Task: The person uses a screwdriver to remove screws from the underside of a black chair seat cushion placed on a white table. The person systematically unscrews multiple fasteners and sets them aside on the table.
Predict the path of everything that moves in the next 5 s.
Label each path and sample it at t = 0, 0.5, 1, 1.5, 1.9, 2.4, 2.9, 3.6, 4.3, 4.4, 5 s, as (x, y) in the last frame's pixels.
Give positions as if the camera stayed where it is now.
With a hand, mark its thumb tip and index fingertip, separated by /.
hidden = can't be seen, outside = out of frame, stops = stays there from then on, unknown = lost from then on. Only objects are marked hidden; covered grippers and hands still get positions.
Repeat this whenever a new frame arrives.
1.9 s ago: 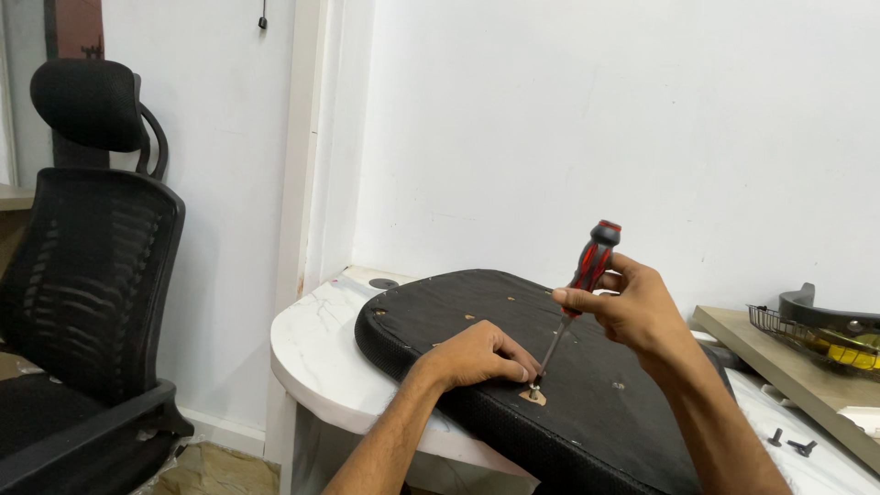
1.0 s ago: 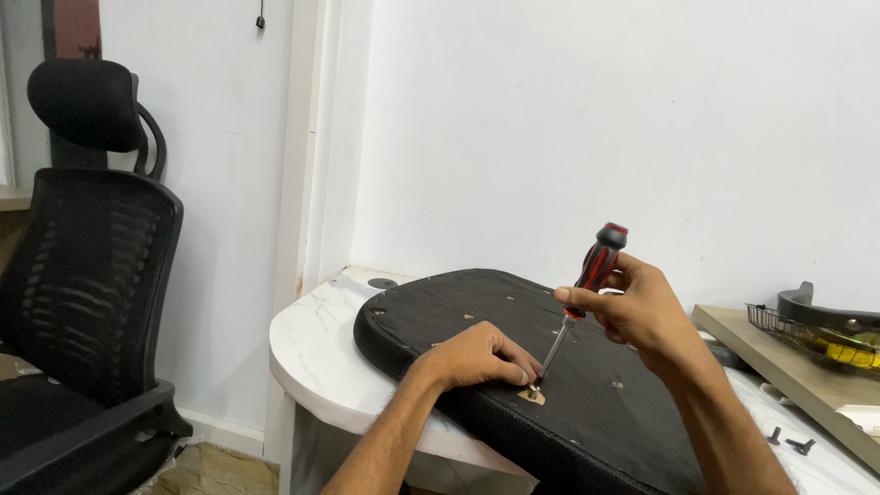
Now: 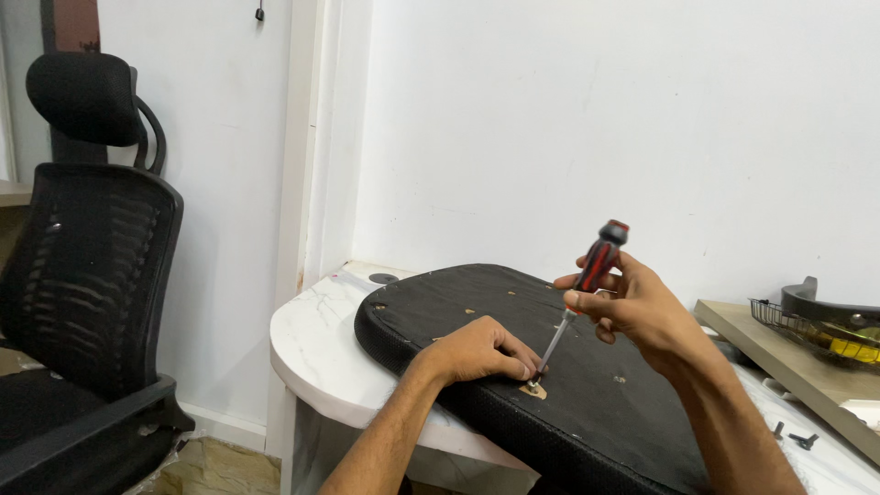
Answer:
right hand: (570, 297)/(582, 272) (567, 290)/(598, 284) (566, 295)/(568, 284) (574, 299)/(578, 270) (577, 299)/(578, 285) (557, 295)/(572, 272) (561, 296)/(572, 287) (570, 298)/(598, 284) (563, 296)/(594, 288) (559, 297)/(564, 268) (562, 296)/(575, 274)

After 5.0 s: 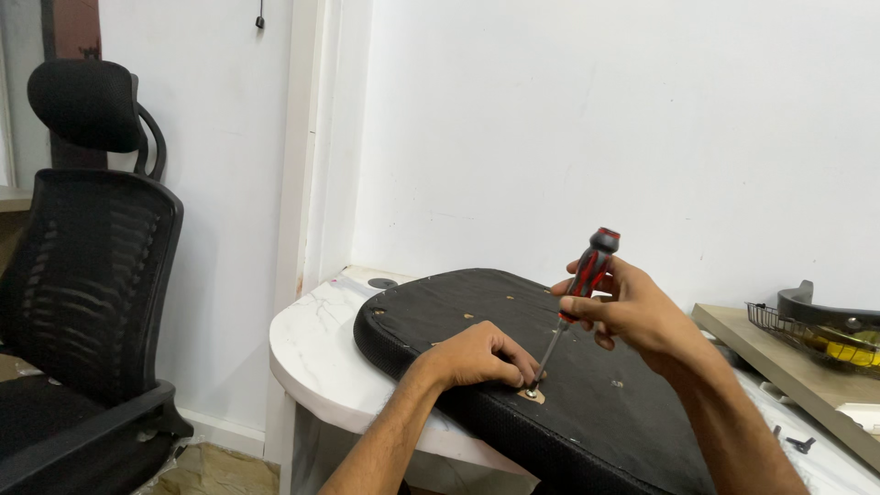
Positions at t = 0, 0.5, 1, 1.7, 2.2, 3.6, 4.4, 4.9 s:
right hand: (559, 301)/(572, 279) (550, 297)/(577, 280) (551, 304)/(561, 277) (553, 303)/(554, 271) (564, 300)/(597, 297) (558, 301)/(563, 273) (569, 301)/(587, 289) (575, 299)/(571, 276)

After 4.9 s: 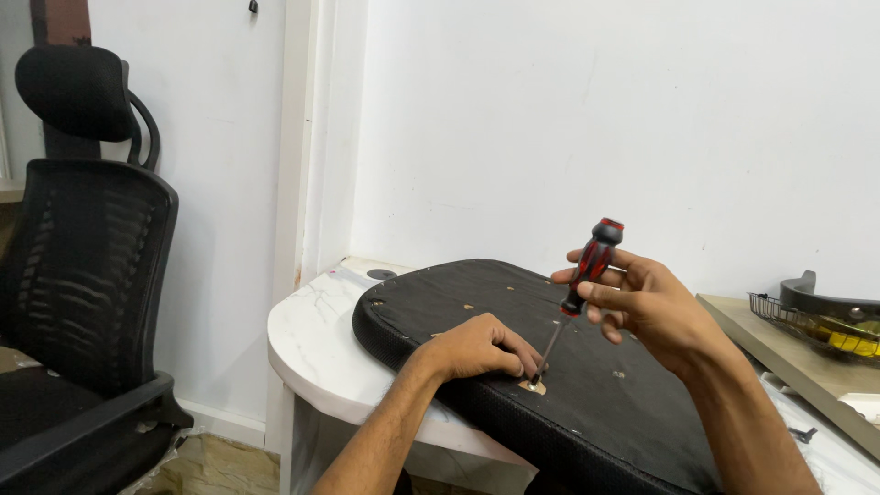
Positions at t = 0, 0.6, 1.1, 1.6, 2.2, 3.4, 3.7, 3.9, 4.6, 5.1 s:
red and black screwdriver: (580, 286) (583, 288) (587, 289) (589, 289) (577, 284) (576, 283) (583, 286) (581, 286) (595, 296) (573, 287)
left hand: (515, 373)/(533, 373) (516, 374)/(533, 373) (515, 375)/(533, 373) (516, 374)/(533, 373) (517, 373)/(533, 372) (516, 374)/(534, 374) (516, 374)/(533, 375) (516, 374)/(534, 374) (534, 386)/(532, 379) (538, 386)/(535, 378)
right hand: (577, 289)/(572, 266) (580, 289)/(576, 265) (584, 285)/(598, 278) (582, 290)/(583, 282) (576, 286)/(569, 273) (571, 290)/(583, 280) (572, 291)/(588, 284) (576, 287)/(569, 268) (594, 246)/(574, 246) (577, 227)/(568, 248)

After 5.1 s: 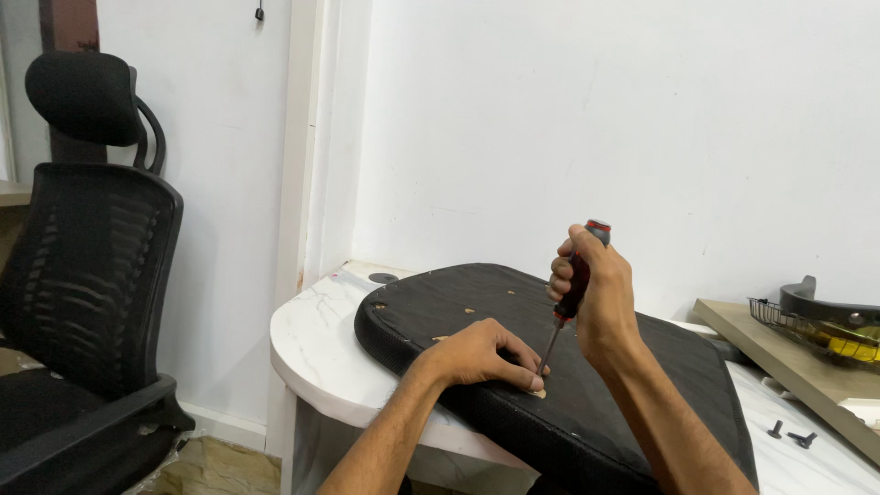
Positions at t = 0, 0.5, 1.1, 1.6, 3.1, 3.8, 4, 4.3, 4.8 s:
left hand: (538, 390)/(535, 382) (538, 393)/(541, 383) (538, 391)/(538, 383) (535, 348)/(535, 363) (623, 266)/(604, 280) (547, 389)/(533, 379) (546, 387)/(536, 384) (544, 385)/(535, 383) (544, 383)/(543, 371)
right hand: (576, 232)/(567, 253) (562, 248)/(567, 242) (584, 247)/(561, 252) (552, 262)/(571, 258) (615, 243)/(568, 227) (573, 272)/(568, 254) (574, 278)/(590, 252) (583, 287)/(571, 247) (570, 279)/(571, 259)

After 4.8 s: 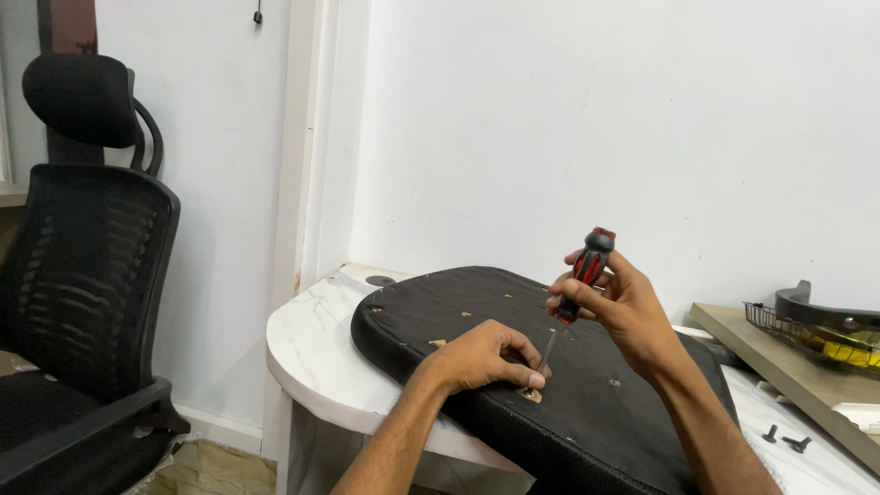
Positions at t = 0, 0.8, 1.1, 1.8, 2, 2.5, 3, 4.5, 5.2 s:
red and black screwdriver: (575, 294) (575, 294) (571, 293) (562, 292) (570, 296) (578, 300) (606, 320) (766, 478) outside
left hand: (540, 386)/(539, 374) (537, 381)/(543, 381) (540, 387)/(534, 374) (538, 382)/(540, 383) (535, 382)/(542, 383) (539, 390)/(533, 375) (535, 381)/(538, 372) (391, 318)/(356, 316) (376, 345)/(339, 359)
right hand: (566, 283)/(568, 262) (553, 297)/(576, 279) (569, 292)/(553, 266) (543, 296)/(562, 291) (546, 292)/(571, 296) (565, 249)/(566, 272) (595, 268)/(606, 289) outside/(723, 433) (756, 489)/(755, 454)

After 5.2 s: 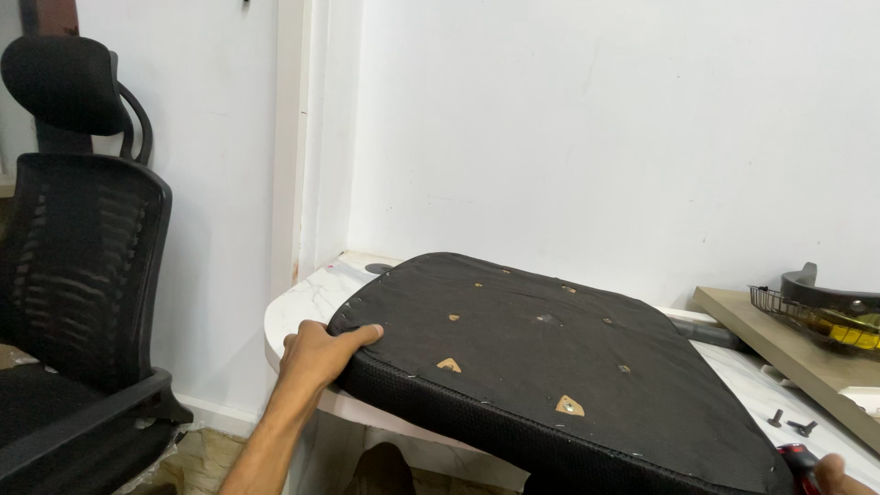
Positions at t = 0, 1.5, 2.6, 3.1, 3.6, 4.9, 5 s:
red and black screwdriver: (806, 476) (719, 390) (852, 426) (751, 385) (629, 373) (627, 376) (654, 373)
black chair seat cushion: (547, 355) (561, 348) (572, 357) stops
small black screw: (775, 418) hidden (804, 430) (725, 413) (572, 382) (573, 372) (573, 374)
left hand: (375, 335)/(338, 348) (476, 370)/(397, 357) (540, 361)/(525, 347) (569, 396)/(580, 389) (560, 389)/(566, 377) (579, 364)/(585, 361) (574, 364)/(587, 357)
right hand: (756, 470)/(755, 436) (692, 360)/(677, 350) (797, 432)/(811, 433) (682, 352)/(690, 354) (575, 388)/(601, 376) (580, 378)/(593, 371) (604, 359)/(606, 348)

